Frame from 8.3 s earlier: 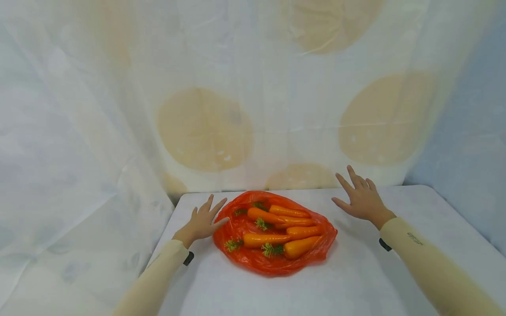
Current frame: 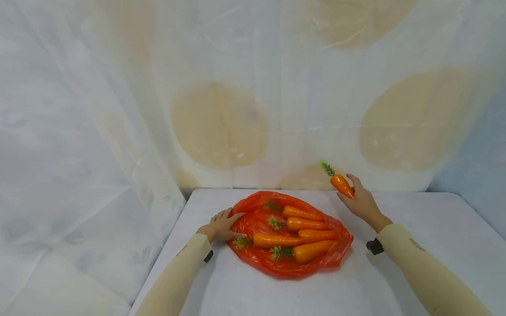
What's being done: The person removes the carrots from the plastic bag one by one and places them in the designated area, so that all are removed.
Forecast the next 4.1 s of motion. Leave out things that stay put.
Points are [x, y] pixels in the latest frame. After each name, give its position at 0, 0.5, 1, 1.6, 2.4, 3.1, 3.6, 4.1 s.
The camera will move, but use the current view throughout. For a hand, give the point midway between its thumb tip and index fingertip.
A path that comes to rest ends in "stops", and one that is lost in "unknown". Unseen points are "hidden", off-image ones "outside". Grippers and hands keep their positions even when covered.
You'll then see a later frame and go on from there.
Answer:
orange carrot with green top: [346, 190] [354, 195] [355, 202] [355, 207] [352, 211] stops
right hand: [343, 184] [352, 194] [355, 204] [357, 209] [351, 208] [353, 205] [359, 199] [369, 199]

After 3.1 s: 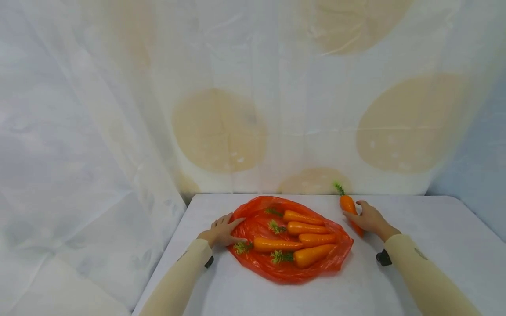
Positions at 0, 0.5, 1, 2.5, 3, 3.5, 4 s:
right hand: [353, 209] [359, 203] [369, 202] [343, 201] [331, 202] [318, 204] [297, 213]

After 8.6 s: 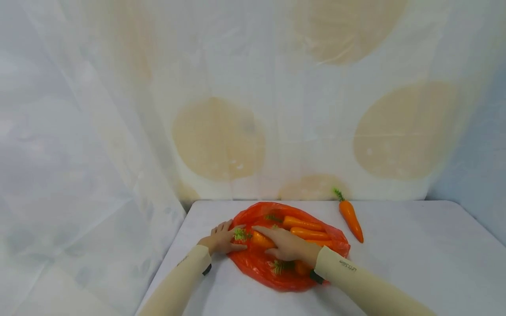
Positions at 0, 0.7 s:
orange carrot with green top: [269, 241] [273, 227]
right hand: [259, 241] [262, 220]

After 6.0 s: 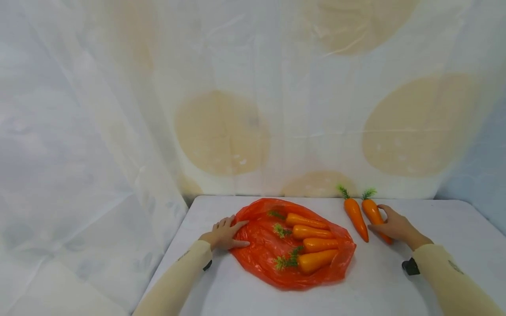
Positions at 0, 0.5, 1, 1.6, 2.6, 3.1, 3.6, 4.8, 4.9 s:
right hand: [375, 217] [373, 213] [378, 211] [392, 205] [389, 208] [381, 205] [368, 202] [335, 216] [333, 217]

